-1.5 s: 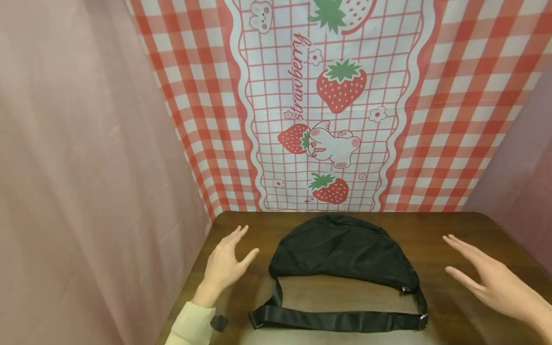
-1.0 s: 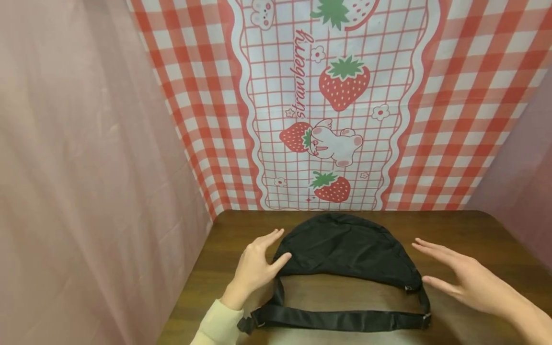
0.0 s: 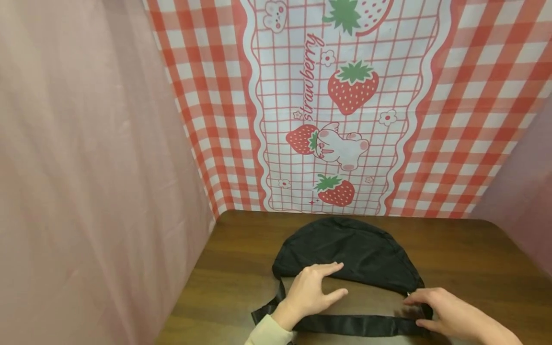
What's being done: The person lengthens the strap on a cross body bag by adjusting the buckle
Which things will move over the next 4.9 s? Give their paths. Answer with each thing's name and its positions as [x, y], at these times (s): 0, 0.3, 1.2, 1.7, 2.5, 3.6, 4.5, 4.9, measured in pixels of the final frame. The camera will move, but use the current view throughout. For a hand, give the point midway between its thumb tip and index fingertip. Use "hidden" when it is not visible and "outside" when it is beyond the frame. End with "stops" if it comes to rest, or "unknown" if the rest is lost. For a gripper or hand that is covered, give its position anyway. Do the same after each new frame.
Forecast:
black crossbody bag: [347, 256] [347, 255] [338, 250] [332, 251] stops
left hand: [351, 275] [359, 283] [386, 268] [387, 255] [376, 246] [384, 250] [386, 254] [380, 249]
right hand: [413, 313] [416, 322] [393, 257] [388, 252] stops

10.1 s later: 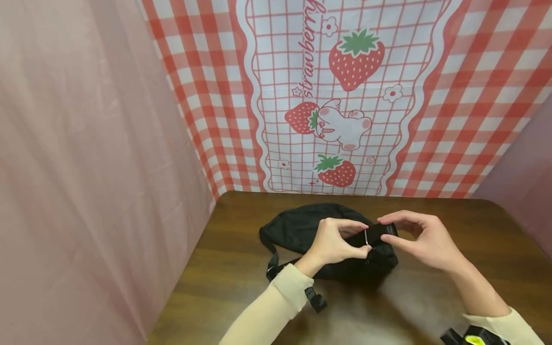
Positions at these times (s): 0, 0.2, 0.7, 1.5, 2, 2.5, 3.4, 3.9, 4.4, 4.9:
right hand: [385, 230] [388, 229] [380, 232] [370, 243] stops

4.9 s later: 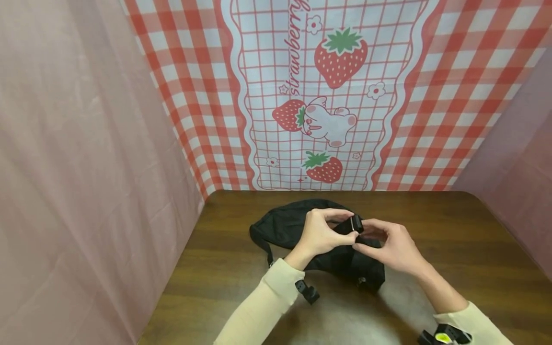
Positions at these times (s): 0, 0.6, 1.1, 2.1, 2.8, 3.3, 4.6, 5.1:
left hand: [359, 223] [357, 224] [361, 225] [355, 227] [359, 230] [363, 228] [368, 230] [363, 229]
right hand: [359, 235] [362, 239] [362, 228] [369, 222] [370, 223] [371, 223] [366, 227] [372, 220]

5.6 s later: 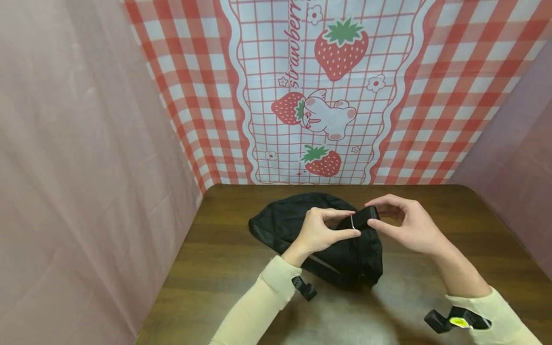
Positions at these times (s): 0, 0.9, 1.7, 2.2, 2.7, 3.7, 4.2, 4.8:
left hand: [361, 222] [360, 222] [358, 222] [359, 223] [357, 222] [358, 222] [356, 220] [347, 213]
right hand: [370, 214] [370, 212] [372, 211] [367, 215] [374, 214] [372, 217] [376, 206] [351, 235]

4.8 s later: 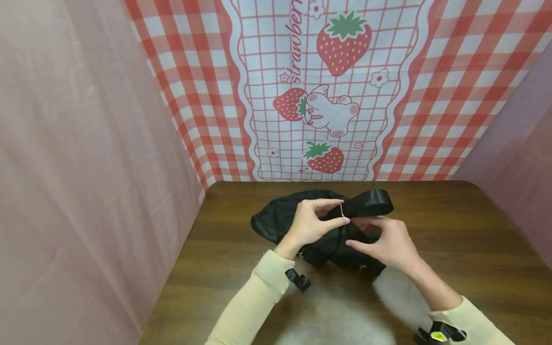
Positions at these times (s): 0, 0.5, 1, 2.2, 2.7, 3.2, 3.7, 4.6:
left hand: [350, 210] [345, 210] [341, 206] [341, 208] [343, 209] [340, 209] [335, 218] [339, 216]
right hand: [354, 232] [370, 229] [367, 232] [365, 231] [352, 228] [354, 222] [365, 225] [349, 223]

